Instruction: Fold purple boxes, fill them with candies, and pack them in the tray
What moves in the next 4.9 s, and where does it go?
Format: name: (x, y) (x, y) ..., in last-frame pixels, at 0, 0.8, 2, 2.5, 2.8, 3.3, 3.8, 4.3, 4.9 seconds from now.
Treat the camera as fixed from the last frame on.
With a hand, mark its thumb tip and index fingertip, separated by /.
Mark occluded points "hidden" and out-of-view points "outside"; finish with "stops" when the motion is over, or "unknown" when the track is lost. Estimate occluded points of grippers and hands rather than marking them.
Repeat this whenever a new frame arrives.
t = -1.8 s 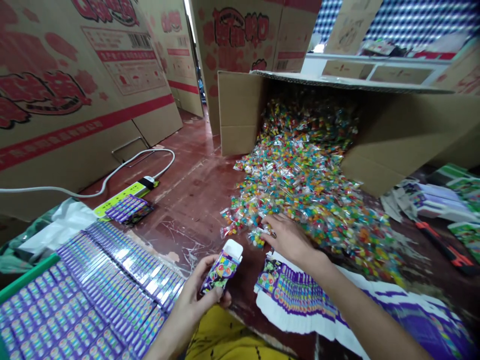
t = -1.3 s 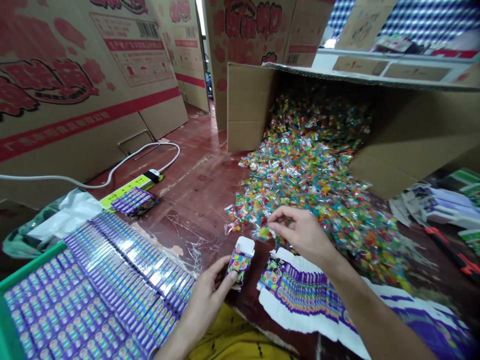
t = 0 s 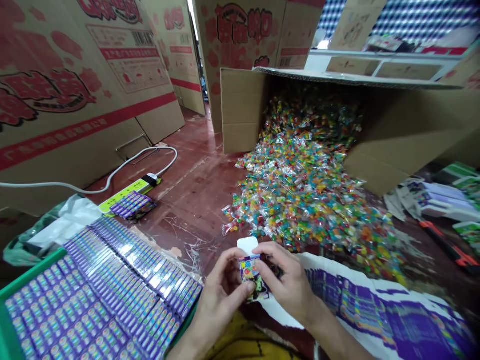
small purple candy box: (253, 272) (255, 279) (133, 211) (146, 210) stops
small purple candy box: hidden hidden hidden (270, 275) (270, 275) (265, 294) (266, 297) (257, 276) (262, 280)
left hand: (254, 283)/(247, 260) (253, 284)/(245, 256) (140, 217)/(139, 215) (242, 276)/(232, 254) (271, 292)/(259, 265) (264, 297)/(270, 283) (271, 324)/(283, 286) (259, 273)/(262, 268) (255, 277)/(254, 255)
right hand: (261, 262)/(256, 258) (252, 255)/(259, 261) (273, 267)/(269, 236) (290, 250)/(282, 247) (283, 247)/(280, 247) (288, 261)/(279, 255) (283, 313)/(280, 318) (268, 276)/(267, 275) (268, 268)/(264, 253)

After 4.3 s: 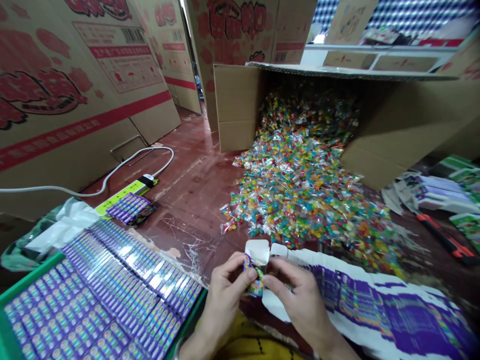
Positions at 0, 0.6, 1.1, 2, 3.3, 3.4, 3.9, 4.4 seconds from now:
small purple candy box: (255, 274) (260, 278) (256, 282) (255, 291) (258, 262) (258, 260) (256, 261) (258, 278)
left hand: (257, 271)/(260, 266) (253, 275)/(252, 253) (252, 278)/(248, 261) (250, 281)/(249, 259) (259, 271)/(259, 254) (260, 270)/(260, 256) (256, 268)/(247, 242) (259, 275)/(246, 255)
right hand: (265, 274)/(265, 273) (265, 266)/(262, 251) (268, 261)/(265, 257) (258, 262)/(260, 271) (281, 220)/(282, 225) (274, 228)/(274, 234) (268, 258)/(263, 242) (264, 257)/(268, 253)

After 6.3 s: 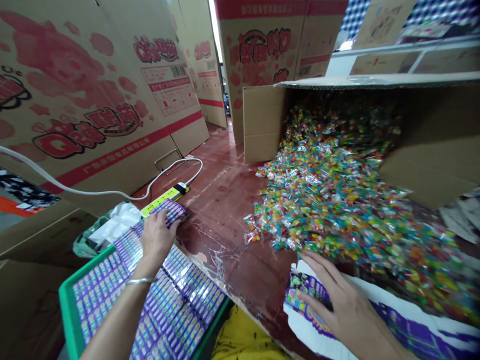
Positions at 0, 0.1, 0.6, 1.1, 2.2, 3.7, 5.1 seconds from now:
small purple candy box: hidden (296, 292) (297, 290) (289, 303) (279, 284) (283, 302) (258, 269)
left hand: (179, 219)/(174, 215) (195, 226)/(185, 218) (299, 311)/(284, 279) (288, 311)/(297, 286) (277, 283)/(258, 256) (276, 293)/(274, 265) (260, 278)/(257, 268)
right hand: (309, 285)/(303, 257) (322, 276)/(314, 258) (311, 263)/(305, 262) (311, 281)/(300, 260) (292, 275)/(283, 267) (283, 271)/(290, 282) (293, 224)/(292, 229)

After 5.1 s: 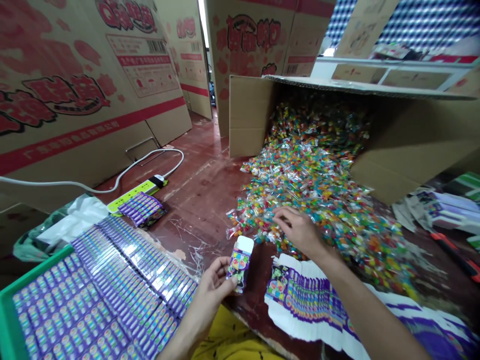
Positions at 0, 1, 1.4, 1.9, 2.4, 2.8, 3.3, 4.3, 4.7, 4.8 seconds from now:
small purple candy box: (239, 265) (261, 270) (259, 269) (264, 278) (266, 286) (265, 284) (256, 280) (153, 216) (161, 217) (161, 217)
clear-wrapped colorful candy packet: (270, 217) (261, 259) hidden hidden hidden hidden hidden hidden hidden hidden
left hand: (241, 274)/(239, 263) (250, 283)/(244, 263) (248, 282)/(242, 259) (259, 286)/(255, 264) (258, 285)/(244, 263) (257, 287)/(248, 258) (251, 276)/(247, 256) (155, 222)/(147, 216) (276, 304)/(263, 270) (278, 305)/(266, 271)
right hand: (275, 220)/(273, 224) (262, 251)/(264, 265) (257, 251)/(259, 265) (266, 264)/(262, 267) (258, 265)/(267, 266) (258, 256)/(266, 264) (255, 315)/(252, 257) (291, 268)/(284, 245) (293, 257)/(287, 258) (291, 257)/(286, 256)

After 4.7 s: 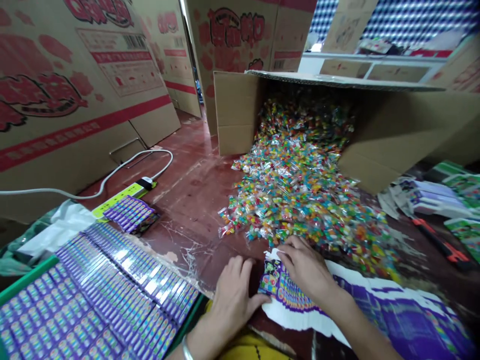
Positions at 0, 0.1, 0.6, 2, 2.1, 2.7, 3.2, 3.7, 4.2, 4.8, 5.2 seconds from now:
small purple candy box: (270, 277) (269, 277) (270, 288) (251, 277) (256, 277) (255, 284) (253, 286) (252, 293) (229, 304) (190, 260) (227, 261)
clear-wrapped colorful candy packet: hidden hidden hidden hidden hidden hidden hidden hidden hidden (222, 224) (225, 236)
left hand: (268, 298)/(255, 266) (270, 299)/(258, 267) (263, 297)/(265, 291) (250, 275)/(234, 249) (250, 277)/(241, 250) (250, 281)/(246, 263) (249, 283)/(241, 266) (246, 283)/(245, 262) (228, 280)/(220, 272) (190, 268)/(191, 260) (227, 271)/(227, 263)
right hand: (283, 251)/(278, 253) (281, 251)/(276, 251) (284, 258)/(284, 265) (260, 268)/(257, 266) (261, 270)/(262, 249) (264, 264)/(261, 259) (251, 266)/(256, 264) (255, 262)/(258, 275) (234, 314)/(218, 263) (226, 233)/(223, 232) (230, 232)/(232, 230)

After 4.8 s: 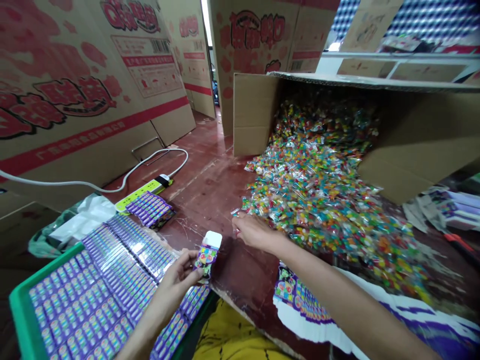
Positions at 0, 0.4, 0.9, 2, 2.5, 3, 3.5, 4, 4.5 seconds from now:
small purple candy box: (207, 258) (243, 263) (251, 258) (261, 277) (259, 283) (243, 264) (159, 217) (170, 221) (170, 221)
small purple candy box: hidden hidden hidden hidden hidden hidden hidden (286, 282) (288, 298)
clear-wrapped colorful candy packet: (236, 224) (243, 237) hidden hidden hidden hidden hidden hidden hidden
left hand: (206, 266)/(206, 257) (243, 272)/(243, 264) (250, 270)/(236, 244) (255, 277)/(244, 260) (254, 279)/(251, 257) (233, 259)/(230, 254) (163, 219)/(157, 215) (291, 310)/(274, 273) (284, 307)/(282, 298)
right hand: (240, 233)/(237, 232) (248, 233)/(250, 231) (258, 246)/(253, 240) (257, 259)/(262, 257) (260, 267)/(261, 268) (250, 288)/(249, 240) (285, 271)/(281, 241) (300, 258)/(293, 256) (304, 267)/(302, 275)

